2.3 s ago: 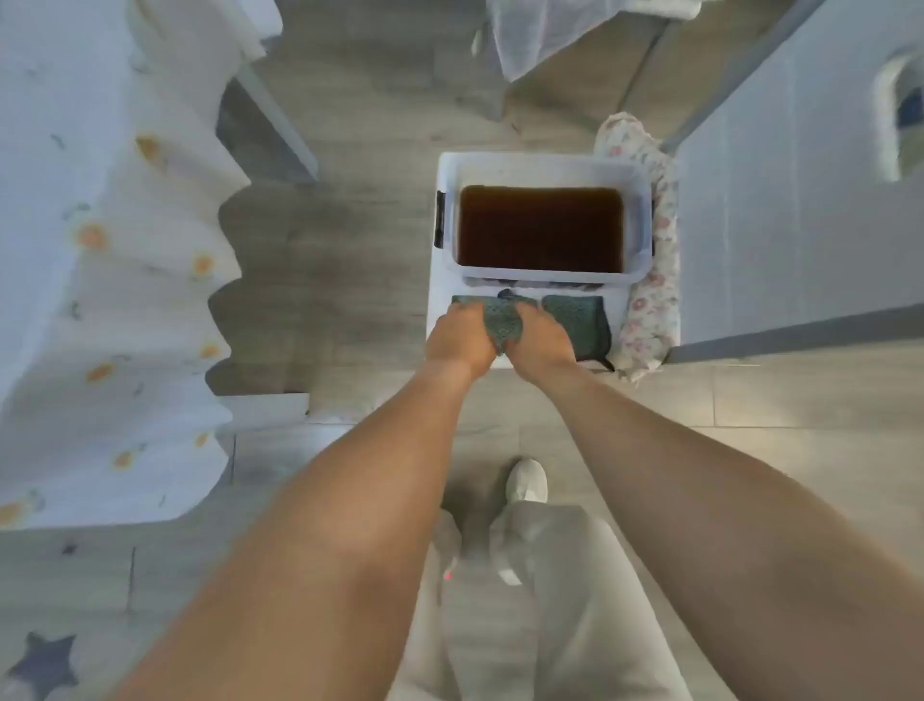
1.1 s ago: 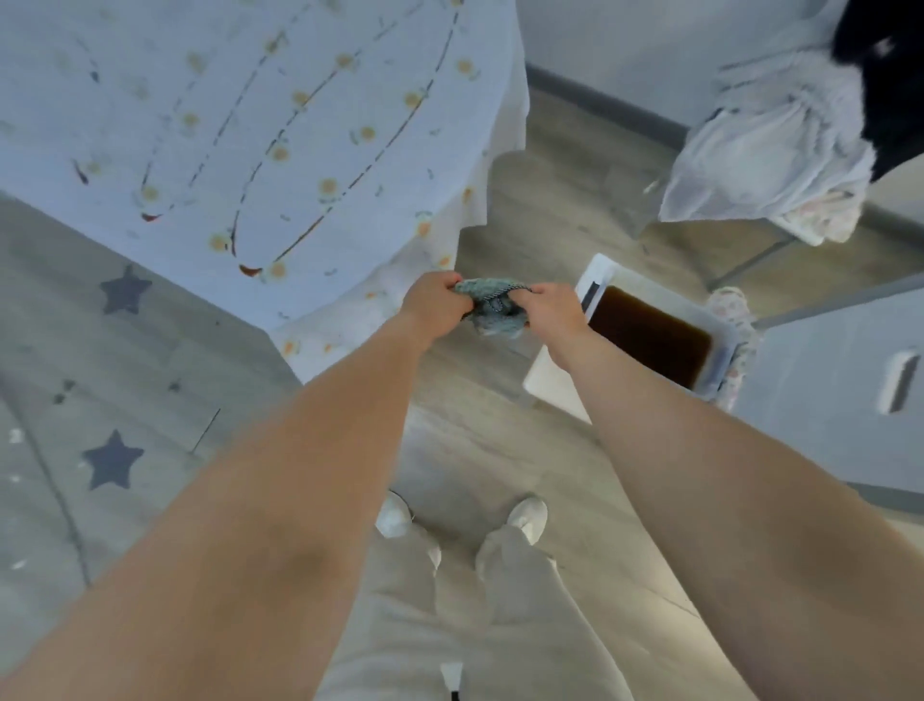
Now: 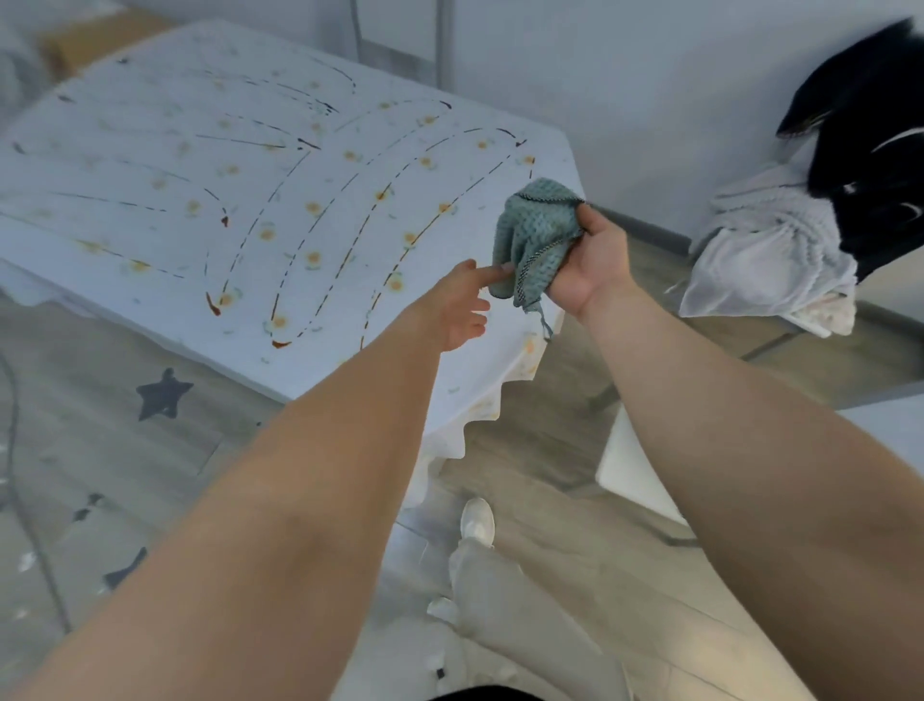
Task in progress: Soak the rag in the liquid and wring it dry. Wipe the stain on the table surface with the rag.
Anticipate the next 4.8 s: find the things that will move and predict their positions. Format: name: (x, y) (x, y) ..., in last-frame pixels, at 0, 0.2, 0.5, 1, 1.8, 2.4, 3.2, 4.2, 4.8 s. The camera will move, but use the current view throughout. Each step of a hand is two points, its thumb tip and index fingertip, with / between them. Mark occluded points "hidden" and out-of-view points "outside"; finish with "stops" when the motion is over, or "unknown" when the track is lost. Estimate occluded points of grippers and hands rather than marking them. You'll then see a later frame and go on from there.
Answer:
gray-green knitted rag: (537, 240) (505, 187) (437, 177) (376, 133) (455, 124) (480, 109) (530, 116) (545, 140) (473, 140)
left hand: (519, 270)/(492, 269) (478, 209)/(479, 201) (381, 156)/(398, 132) (340, 84)/(328, 78) (456, 90)/(458, 100) (477, 119)/(478, 114) (456, 177)/(462, 123) (457, 173)/(457, 118) (447, 195)/(458, 140)
right hand: (578, 212)/(533, 213) (557, 159)/(521, 157) (478, 170)/(482, 143) (438, 105)/(472, 127) (475, 88)/(493, 107) (485, 99)/(481, 105) (525, 130)/(530, 116) (537, 155)/(543, 146) (476, 157)/(472, 143)

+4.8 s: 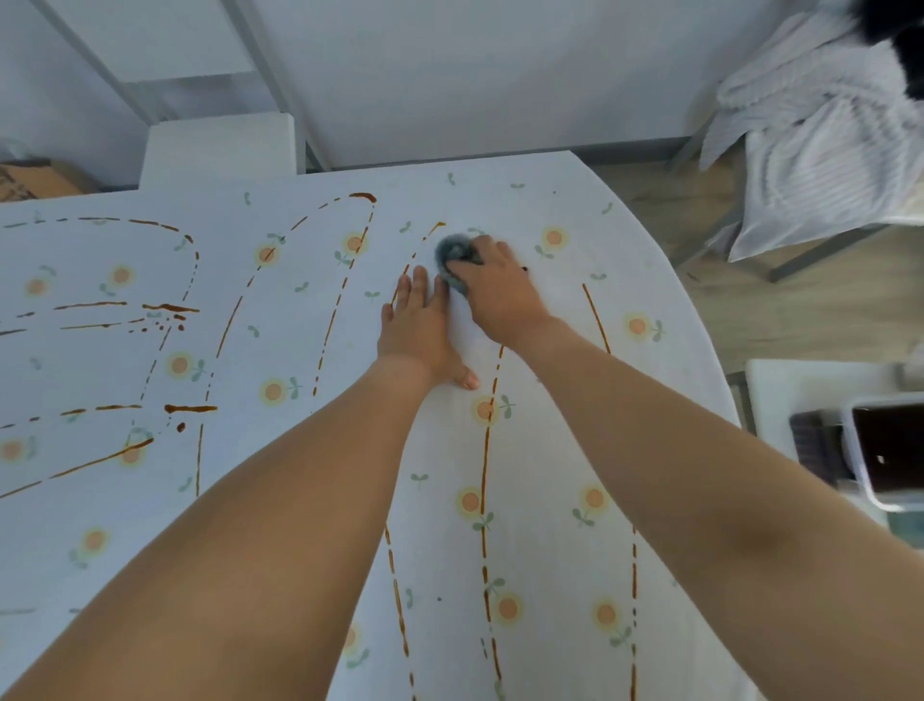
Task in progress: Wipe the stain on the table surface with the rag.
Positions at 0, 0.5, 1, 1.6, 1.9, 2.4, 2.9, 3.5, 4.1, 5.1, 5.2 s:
gray-green knitted rag: (458, 259) (468, 297) (469, 324) (480, 374) (620, 364) (655, 391) (650, 414) (698, 459) (661, 484) (545, 590) (644, 568)
left hand: (475, 381)/(431, 270) (478, 379)/(430, 294) (485, 429)/(434, 319) (498, 493)/(439, 384) (496, 505)/(439, 387) (496, 503)/(434, 405) (490, 570)/(427, 444) (497, 613)/(436, 498) (478, 651)/(432, 514) outside/(442, 586) outside/(442, 592)
right hand: (479, 288)/(457, 262) (488, 326)/(468, 306) (484, 352)/(467, 330) (508, 400)/(481, 379) (612, 402)/(606, 370) (643, 426)/(647, 394) (649, 453)/(642, 413) (695, 499)/(696, 458) (658, 532)/(658, 485) (579, 629)/(542, 589) (642, 615)/(633, 564)

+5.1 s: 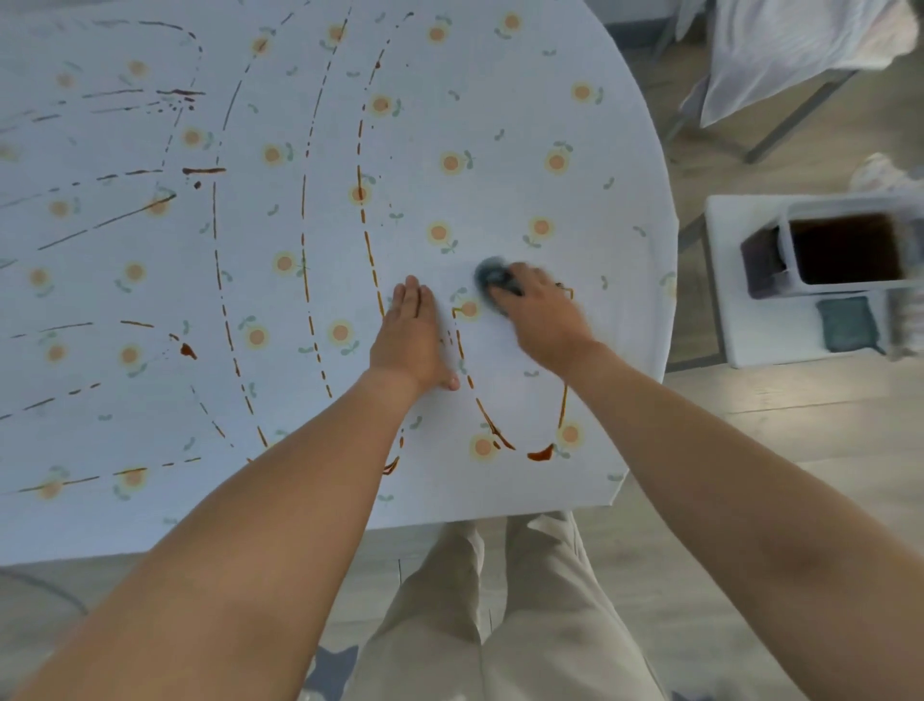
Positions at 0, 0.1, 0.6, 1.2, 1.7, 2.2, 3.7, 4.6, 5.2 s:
gray-green knitted rag: (497, 282) (577, 263) (561, 293) (639, 340) (568, 346) (556, 352) (558, 439) (492, 479) (307, 290)
left hand: (459, 382)/(415, 282) (460, 383)/(415, 287) (457, 415)/(415, 311) (457, 412)/(412, 322) (471, 475)/(423, 378) (471, 475)/(422, 378) (485, 494)/(443, 411) (452, 506)/(445, 446) (309, 310)/(300, 274)
right hand: (524, 310)/(495, 284) (575, 301)/(569, 264) (572, 326)/(563, 293) (629, 368)/(631, 341) (580, 383)/(565, 348) (563, 388)/(550, 355) (567, 475)/(552, 447) (495, 516)/(490, 482) (315, 295)/(304, 277)

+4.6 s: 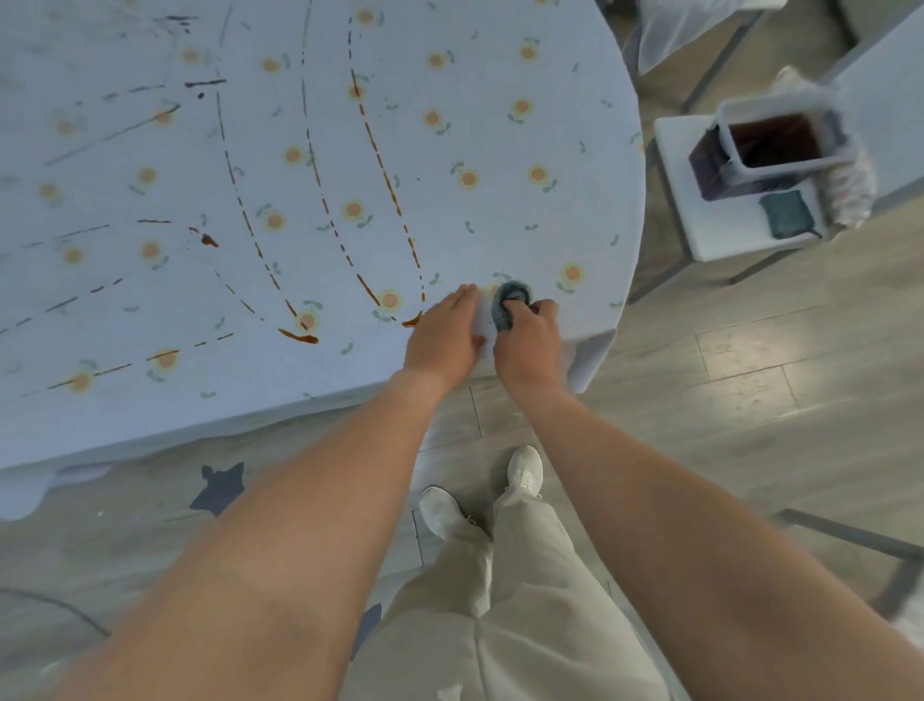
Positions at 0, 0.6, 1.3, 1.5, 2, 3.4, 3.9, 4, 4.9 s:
gray-green knitted rag: (511, 304) (333, 130) outside outside outside outside outside (263, 24) (371, 34)
left hand: (479, 331)/(466, 281) (339, 140)/(325, 117) (304, 19)/outside (304, 26)/outside (305, 33)/outside (301, 64)/(246, 0) (297, 109)/(244, 35) (298, 110)/(243, 36) (306, 150)/(250, 84)
right hand: (518, 334)/(509, 311) (339, 138)/(328, 122) outside outside outside outside (322, 14)/outside (287, 47)/(267, 33) (377, 66)/(373, 43)

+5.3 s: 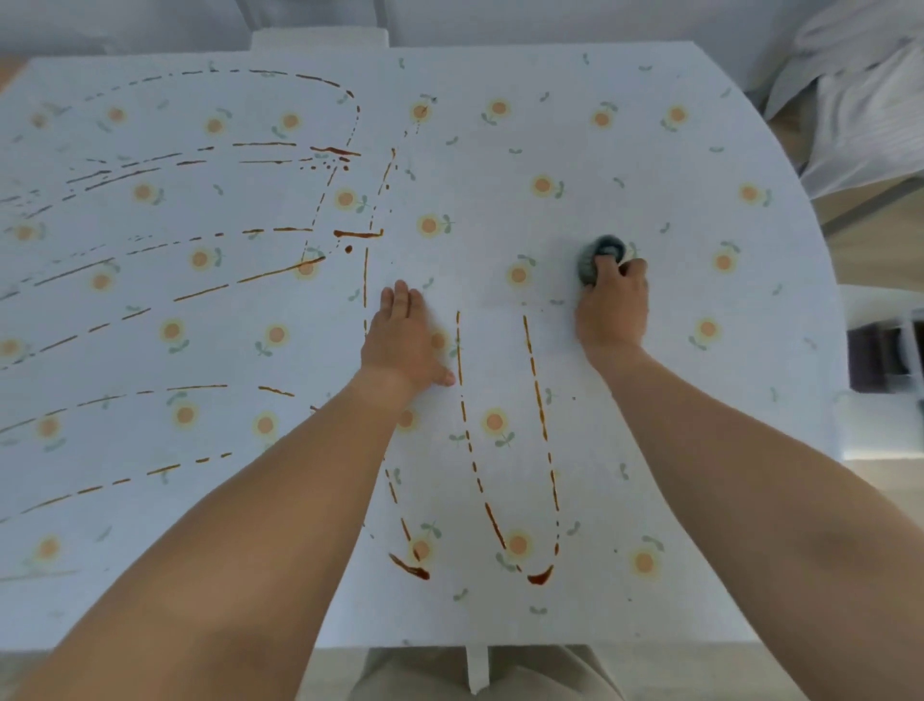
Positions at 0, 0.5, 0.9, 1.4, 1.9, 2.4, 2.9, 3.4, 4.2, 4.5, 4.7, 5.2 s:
gray-green knitted rag: (602, 257) (601, 296) (434, 370) (449, 402) (502, 419) (541, 448) (573, 478) (523, 527) (617, 580) (511, 589) (546, 610) (383, 570)
left hand: (456, 377)/(406, 284) (457, 437)/(406, 332) (462, 478)/(408, 381) (466, 523)/(423, 415) (467, 559)/(429, 446) (461, 567)/(426, 449) (462, 561)/(423, 457) (478, 604)/(432, 496) (492, 633)/(445, 530) (488, 641)/(438, 537) (410, 657)/(350, 552) (333, 619)/(290, 538)
right hand: (600, 292)/(598, 268) (599, 331)/(597, 302) (453, 403)/(430, 374) (467, 434)/(450, 407) (506, 461)/(495, 428) (531, 485)/(528, 448) (562, 515)/(563, 474) (519, 570)/(515, 530) (611, 621)/(614, 581) (523, 634)/(513, 596) (535, 648)/(536, 615) (377, 603)/(392, 557)

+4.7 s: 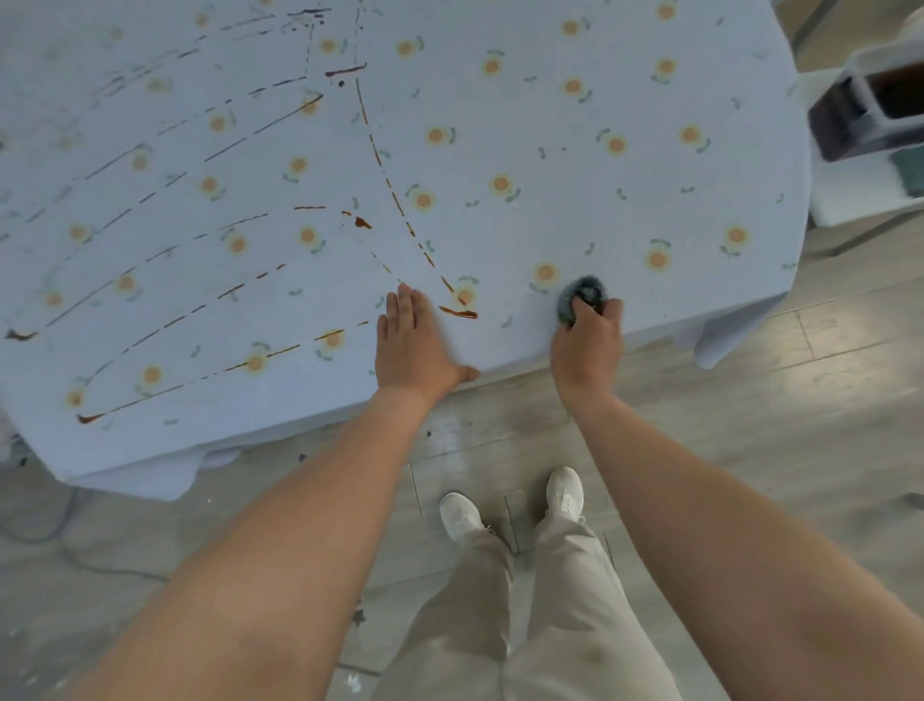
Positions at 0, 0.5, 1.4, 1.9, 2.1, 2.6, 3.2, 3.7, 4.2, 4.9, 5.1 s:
gray-green knitted rag: (582, 299) (437, 278) (301, 93) outside outside outside outside outside (322, 22) (408, 15) (302, 67)
left hand: (477, 368)/(406, 289) (405, 340)/(353, 293) (278, 159)/(231, 134) (285, 49)/(239, 12) (299, 41)/outside (303, 51)/outside (301, 55)/outside (310, 76)/(257, 17) (311, 108)/(254, 47) (317, 141)/(259, 78) (322, 155)/(263, 100)
right hand: (580, 331)/(574, 313) (438, 300)/(441, 273) (310, 102)/(303, 81) outside outside outside outside outside (343, 35)/(329, 24) (414, 37)/(416, 27) (319, 89)/(305, 75)

